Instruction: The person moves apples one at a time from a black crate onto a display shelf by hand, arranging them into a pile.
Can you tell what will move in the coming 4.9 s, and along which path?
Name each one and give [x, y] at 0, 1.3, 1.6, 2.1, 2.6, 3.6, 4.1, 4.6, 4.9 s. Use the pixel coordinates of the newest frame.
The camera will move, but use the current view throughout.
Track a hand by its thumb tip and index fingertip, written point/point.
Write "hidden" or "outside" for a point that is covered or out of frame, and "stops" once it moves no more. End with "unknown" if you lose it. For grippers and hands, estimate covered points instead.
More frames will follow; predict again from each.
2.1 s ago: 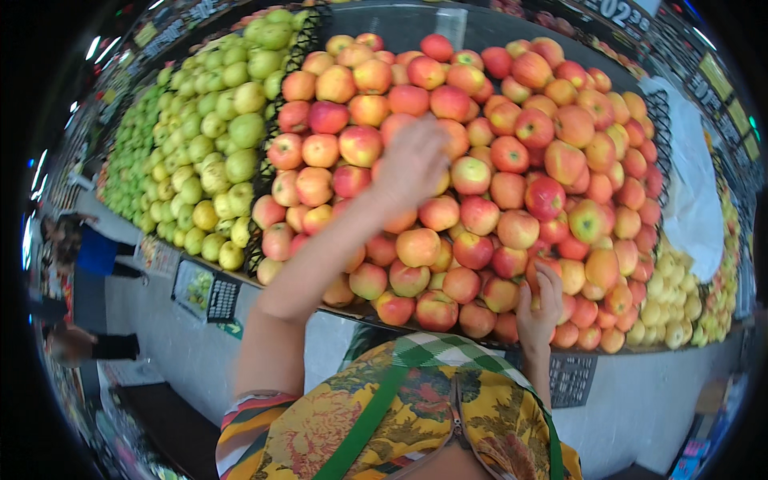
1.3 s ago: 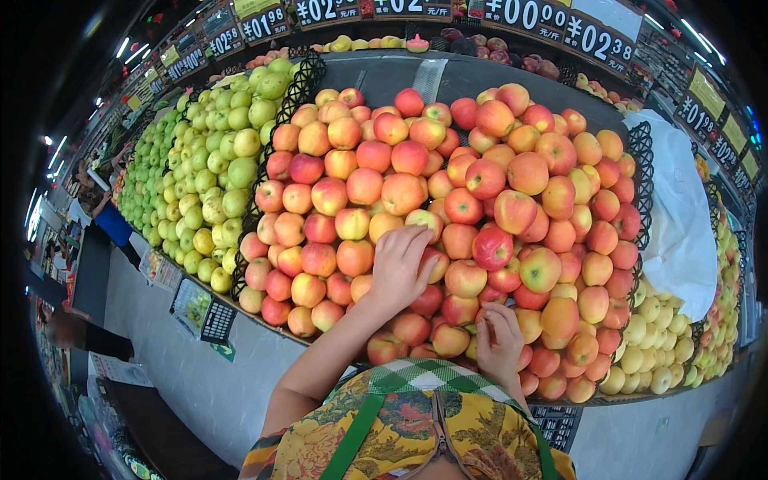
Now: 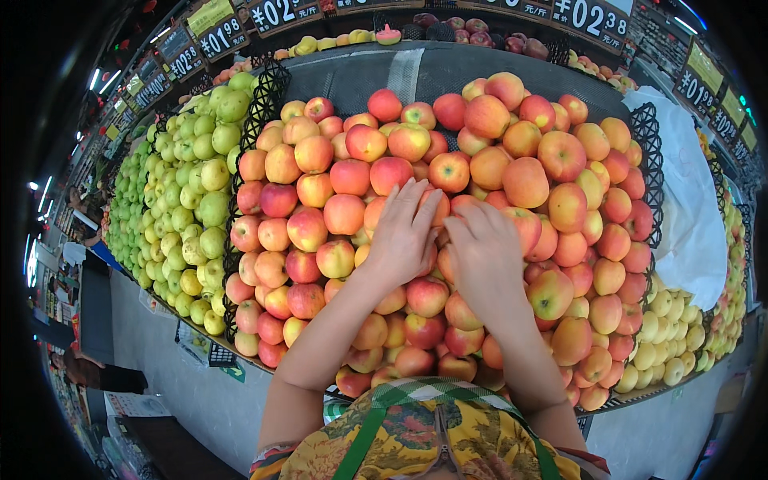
yellow-green apple: [550, 294] [576, 302] [574, 303] [573, 303] [574, 301] [583, 238] [499, 126] [452, 129] [449, 129]
left hand: [436, 229]/[439, 189] [433, 232]/[439, 193] [433, 225]/[433, 180] [440, 252]/[437, 193] [444, 188]/[455, 156] [451, 184]/[454, 153] [448, 183]/[452, 157] [448, 188]/[453, 174] [451, 181]/[453, 169]
right hand: [457, 239]/[458, 217] [558, 321]/[587, 296] [558, 318]/[585, 288] [556, 320]/[583, 290] [557, 318]/[582, 291] [603, 247]/[594, 223] [517, 119]/[507, 106] [445, 131]/[475, 137] [501, 102]/[511, 95]

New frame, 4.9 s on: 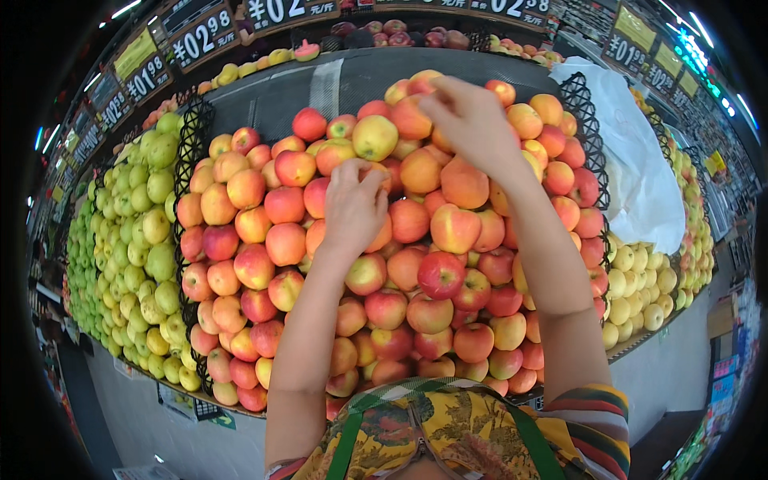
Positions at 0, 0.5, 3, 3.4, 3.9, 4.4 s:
yellow apple with red blush: hidden hidden [424, 382] [484, 391] [436, 367] [264, 110]
large red-orange apple: hidden hidden [415, 454] [512, 415] [513, 308] [368, 122]
left hand: [386, 190]/[387, 178] [508, 326]/[525, 284] [426, 390]/[413, 372] [474, 392]/[478, 366] [462, 357]/[441, 314] [294, 118]/[260, 97]
right hand: [425, 102]/[435, 93] [552, 148]/[536, 139] [426, 453]/[418, 445] [549, 421]/[523, 399] [527, 347]/[509, 275] [356, 142]/[376, 98]

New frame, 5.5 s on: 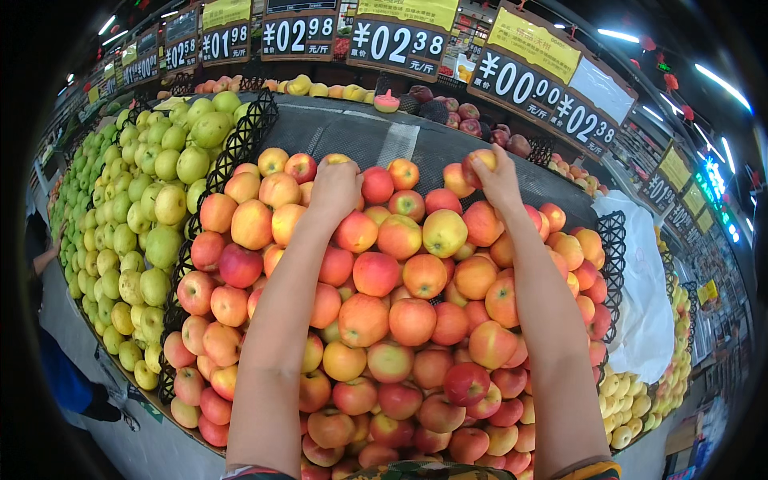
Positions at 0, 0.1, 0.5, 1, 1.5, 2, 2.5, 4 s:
large red-orange apple: [482, 223] [482, 223] [482, 223] [482, 223] [480, 223] [466, 225] [479, 219] [477, 225]
orange apple: [473, 277] [473, 277] [473, 277] [473, 277] [473, 277] [473, 277] [473, 277] [371, 188]
left hand: [360, 175]/[356, 175] [358, 177]/[356, 176] [362, 175]/[356, 176] [389, 173]/[382, 163] [451, 253]/[463, 224] [435, 254]/[452, 219] [459, 279]/[476, 248] [378, 189]/[375, 172]
right hand: [470, 158]/[489, 146] [465, 160]/[482, 146] [479, 163]/[495, 149] [481, 167]/[481, 175] [468, 219]/[471, 196] [468, 225]/[473, 207] [467, 189]/[474, 195] [514, 288]/[514, 251]

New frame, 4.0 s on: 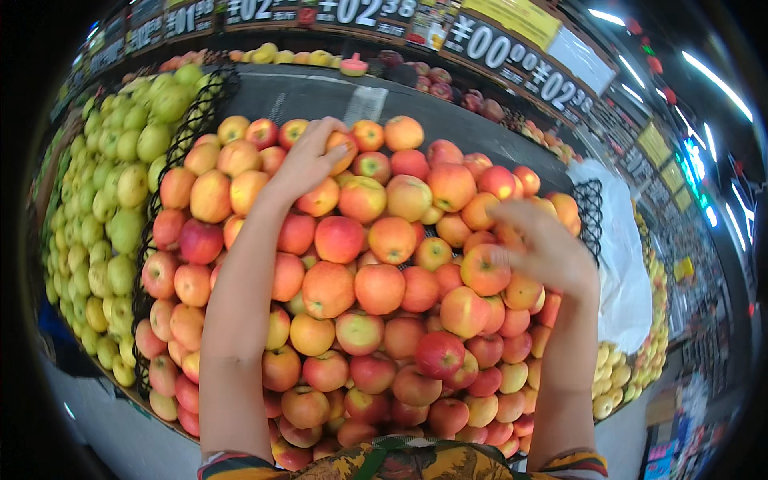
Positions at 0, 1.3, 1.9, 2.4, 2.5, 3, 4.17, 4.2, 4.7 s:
orange-yellow apple: [486, 269] [381, 158] stops
red apple: hidden hidden [523, 203] [424, 139] [416, 117] [287, 155] [307, 157] stops
orange-red apple: hidden hidden hidden hidden hidden hidden [504, 271] [504, 271] [478, 241]
left hand: [347, 150]/[343, 132] [347, 141]/[350, 136] [353, 142]/[354, 138] [358, 139]/[359, 129] [344, 122]/[346, 109] [286, 105]/[286, 113] [460, 339]/[480, 298] [456, 337]/[476, 298] [441, 329]/[455, 291]
right hand: [492, 252]/[491, 213] [411, 183]/[400, 146] [511, 217]/[530, 179] [419, 134]/[442, 120] [409, 117]/[434, 104] [284, 136]/[304, 133] [497, 226]/[497, 220] [498, 236]/[497, 227] [486, 235]/[482, 209]

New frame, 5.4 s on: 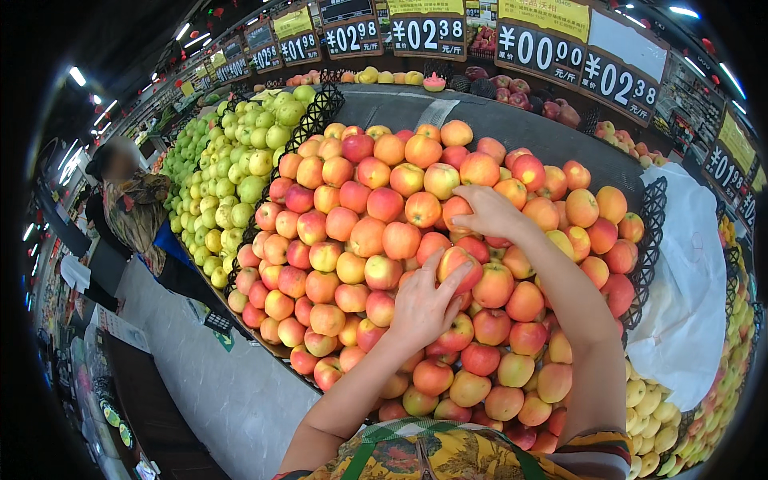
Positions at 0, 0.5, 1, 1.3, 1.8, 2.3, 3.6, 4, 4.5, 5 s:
large red-orange apple: [479, 170] [483, 169] [476, 173] [477, 184] [471, 186] stops
deep red apple: hidden hidden hidden hidden hidden hidden [406, 246] [454, 130] [452, 137] [465, 141]
left hand: [457, 299]/[467, 263] [459, 299]/[470, 264] [460, 301]/[467, 263] [461, 302]/[465, 262] [458, 299]/[452, 253] [454, 296]/[432, 260] [379, 239]/[411, 223] [431, 263]/[441, 251] [441, 277]/[447, 268] [442, 275]/[449, 268]
right hand: [456, 229]/[455, 199] [473, 174]/[482, 150] [482, 191]/[483, 157] [477, 201]/[471, 165] [460, 198]/[469, 168] [452, 264]/[462, 225] [429, 279]/[413, 255] [457, 155]/[459, 122] [449, 149]/[461, 129] [454, 144]/[467, 125]

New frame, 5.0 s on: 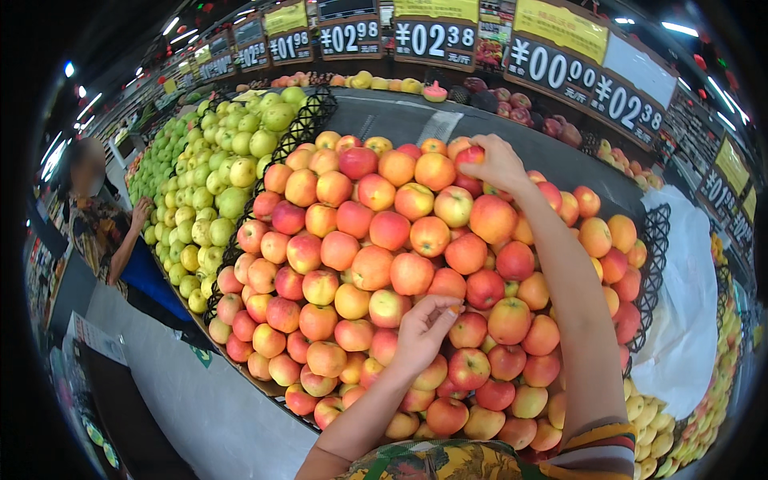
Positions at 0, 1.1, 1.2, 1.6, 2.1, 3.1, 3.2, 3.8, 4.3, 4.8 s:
red-yellow apple: hidden hidden hidden hidden hidden [528, 186] [525, 184] [533, 190] [533, 190] [509, 183]
left hand: [451, 311]/[457, 303] [415, 372]/[410, 351] [420, 372]/[414, 350] [422, 368]/[413, 348] [383, 369]/[380, 352] [412, 391]/[399, 360] [412, 391]/[397, 361] stops
right hand: [458, 164]/[470, 143] [502, 276]/[496, 250] [502, 265]/[501, 239] [504, 247]/[515, 248] [485, 244]/[504, 236] [521, 199]/[522, 178] [515, 199]/[516, 183] [515, 239]/[506, 216] [514, 215]/[512, 195] [505, 191]/[506, 164]

